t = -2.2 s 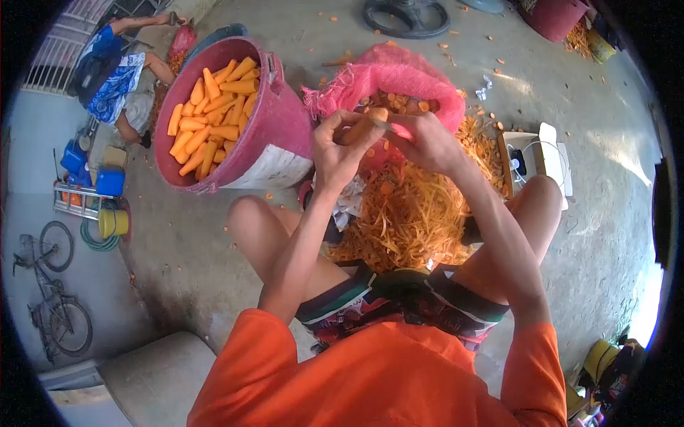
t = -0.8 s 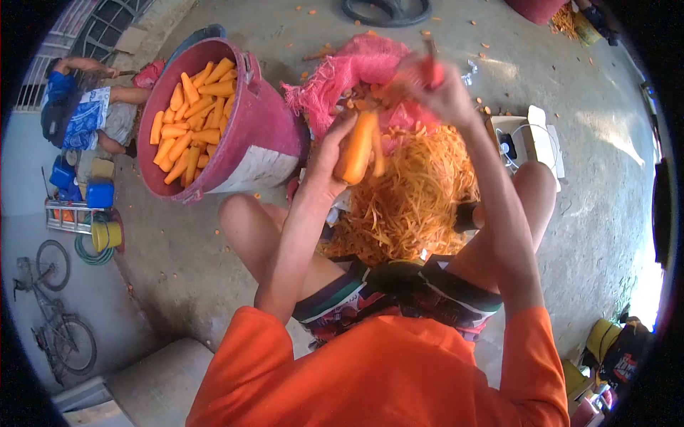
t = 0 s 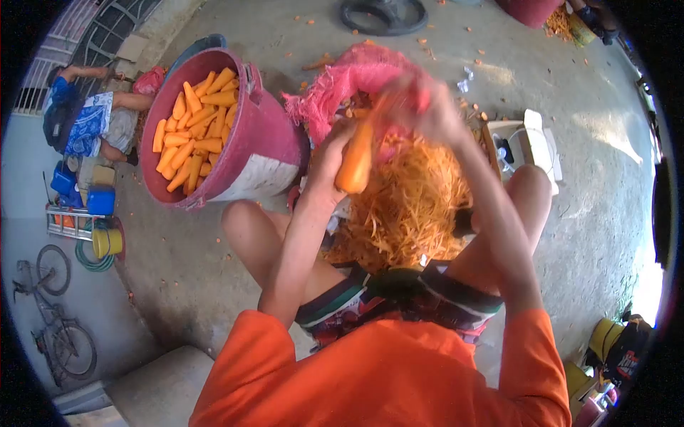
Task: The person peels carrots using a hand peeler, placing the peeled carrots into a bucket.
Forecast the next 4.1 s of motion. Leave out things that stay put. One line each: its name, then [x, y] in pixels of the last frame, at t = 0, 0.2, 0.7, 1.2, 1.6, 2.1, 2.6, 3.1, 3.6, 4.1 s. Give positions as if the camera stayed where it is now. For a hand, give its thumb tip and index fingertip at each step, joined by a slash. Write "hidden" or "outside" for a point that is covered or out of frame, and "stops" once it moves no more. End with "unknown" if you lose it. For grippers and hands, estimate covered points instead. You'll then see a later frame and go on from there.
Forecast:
orange plastic hand peeler: [389, 108] [369, 156] [378, 127] [413, 83] [369, 153] [392, 97] [403, 85] [363, 150] [383, 113] [391, 96]
pink-handled knife: [422, 96] [404, 132] [410, 115] [447, 65] [405, 130] [439, 72] [436, 70] [398, 119] [425, 89] [430, 75]
right hand: [387, 110]/[386, 99] [381, 114]/[383, 107] [374, 128]/[372, 117] [398, 91]/[398, 83] [368, 139]/[362, 129] [393, 106]/[393, 88] [390, 97]/[390, 86] [369, 133]/[366, 122] [378, 114]/[378, 98] [390, 109]/[386, 96]

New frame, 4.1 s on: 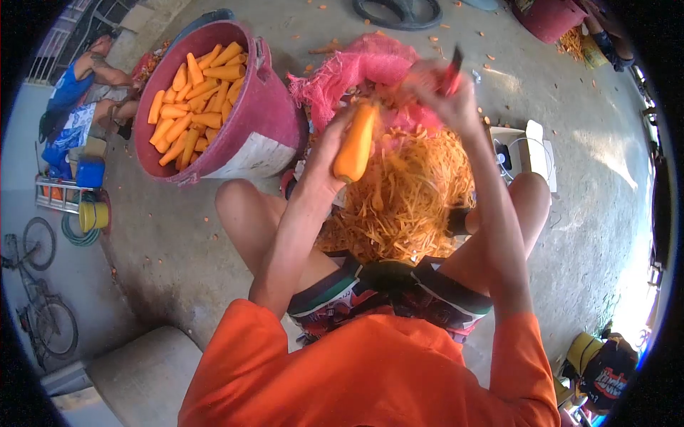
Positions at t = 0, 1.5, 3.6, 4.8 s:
large thick carrot: [355, 143] [299, 155] hidden hidden
orange plastic hand peeler: [410, 88] [417, 158] [367, 150] hidden
pink-handled knife: [452, 73] [411, 133] [371, 181] [380, 181]
left hand: [347, 106]/[366, 109] [310, 175]/[300, 137] [360, 138]/[374, 140] [371, 134]/[386, 138]
right hand: [407, 100]/[405, 87] [406, 145]/[415, 142] [434, 360]/[423, 350] [427, 421]/[409, 417]

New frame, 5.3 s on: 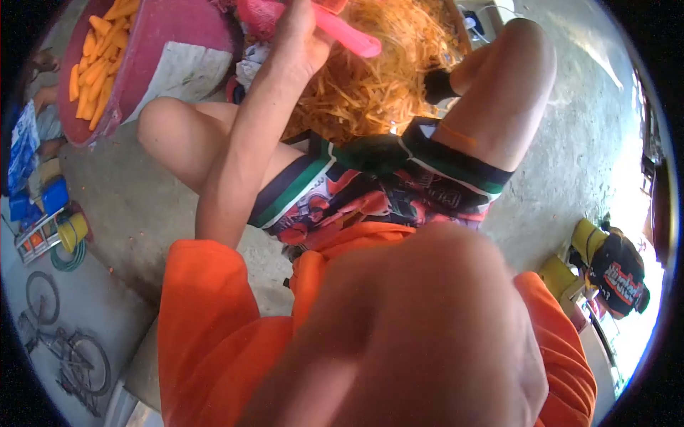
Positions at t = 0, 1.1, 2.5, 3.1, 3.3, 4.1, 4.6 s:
pink-handled knife: [326, 23] hidden hidden outside outside outside outside

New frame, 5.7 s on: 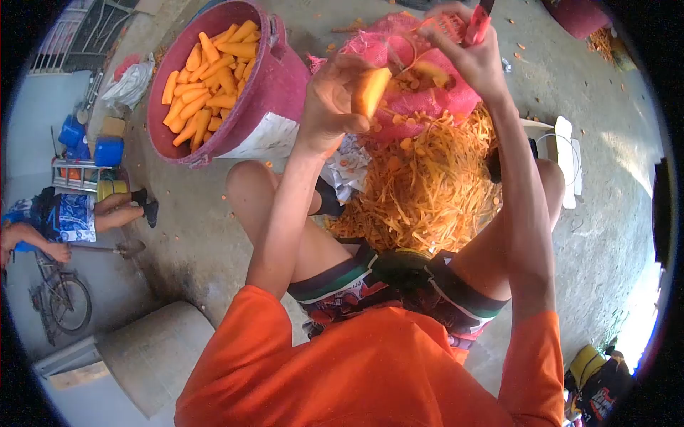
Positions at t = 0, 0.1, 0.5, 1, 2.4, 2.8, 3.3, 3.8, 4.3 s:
short stubby carrot: [370, 93] [371, 85] [374, 89] [373, 82] [382, 83] [371, 82] [374, 88] [382, 91] [370, 93]
orange plastic hand peeler: [440, 33] [417, 52] [444, 31] [429, 40] [414, 71] [441, 31] [408, 58] [411, 66] [437, 41]
pink-handled knife: [480, 21] [478, 24] [491, 21] [490, 21] [493, 31] [509, 16] [488, 22] [478, 20] [506, 16]
left hand: [371, 125]/[368, 54] [374, 122]/[371, 53] [371, 123]/[375, 55] [366, 114]/[375, 48] [376, 116]/[378, 54] [342, 101]/[377, 56] [379, 109]/[384, 54] [368, 112]/[382, 63] [355, 119]/[372, 59]
right hand: [420, 37]/[422, 21] [410, 47]/[410, 29] [423, 36]/[429, 20] [421, 35]/[427, 17] [425, 41]/[429, 24] [431, 34]/[440, 16] [408, 48]/[414, 30] [407, 56]/[410, 34] [428, 30]/[433, 15]

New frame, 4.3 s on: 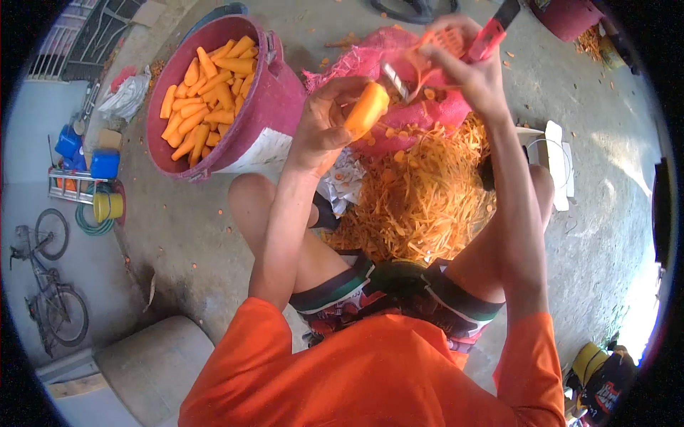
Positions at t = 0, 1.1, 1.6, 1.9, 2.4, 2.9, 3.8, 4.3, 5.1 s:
short stubby carrot: [366, 110] [357, 105] [335, 92] [344, 92] [225, 80] hidden hidden hidden hidden
small slender carrot: hidden hidden hidden hidden hidden hidden [374, 86] [366, 108] [371, 112]
orange plastic hand peeler: [427, 59] [427, 47] hidden hidden hidden [489, 156] [424, 138] [431, 136] [397, 111]
pink-handled knife: [493, 31] [489, 29] [387, 83] [362, 102] [438, 64] [463, 112] [409, 90] [410, 89] [433, 81]
left hand: [352, 136]/[367, 77] [337, 132]/[360, 73] [319, 77]/[348, 98] [326, 86]/[352, 97] [215, 83]/[249, 64] [362, 101]/[366, 99] [375, 80]/[368, 60] [374, 109]/[359, 90] [362, 86]/[385, 89]
right hand: [419, 48]/[424, 34] [417, 46]/[422, 30] [398, 96]/[394, 76] [378, 112]/[375, 89] [429, 80]/[438, 77] [477, 130]/[485, 122] [405, 105]/[412, 94] [414, 105]/[416, 96] [406, 89]/[401, 77]

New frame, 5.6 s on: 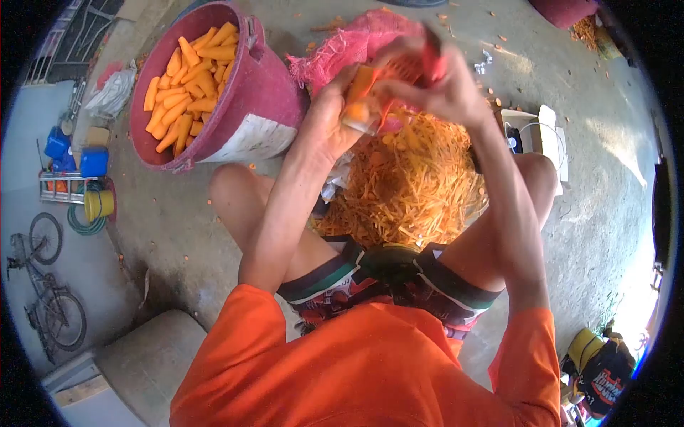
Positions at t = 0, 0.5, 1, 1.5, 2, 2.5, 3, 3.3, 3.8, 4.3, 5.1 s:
small slender carrot: [359, 95] [356, 96] [357, 98] [354, 96] [354, 97] [355, 99] [347, 96] [344, 97] [347, 74] [329, 81] hidden
orange plastic hand peeler: [388, 85] [382, 88] [389, 78] [408, 54] [431, 29] [402, 58] [405, 63] [434, 28] hidden hidden [475, 74]
pink-handled knife: [433, 56] [427, 58] [438, 54] [459, 30] [483, 14] [449, 38] [458, 44] [479, 18] [381, 66] [394, 57] [490, 36]
left hand: [351, 64]/[373, 67] [348, 65]/[369, 69] [351, 66]/[371, 67] [348, 66]/[372, 65] [346, 70]/[369, 71] [344, 64]/[365, 69] [343, 61]/[364, 66] [334, 62]/[361, 72] [350, 69]/[337, 60] [342, 85]/[317, 70] [398, 76]/[399, 74]
right hand: [394, 66]/[394, 48] [390, 67]/[391, 52] [391, 66]/[390, 52] [394, 57]/[393, 42] [409, 43]/[409, 30] [399, 51]/[400, 43] [393, 68]/[393, 50] [420, 34]/[425, 18] [384, 85]/[384, 70] [392, 71]/[396, 64] [479, 41]/[485, 44]

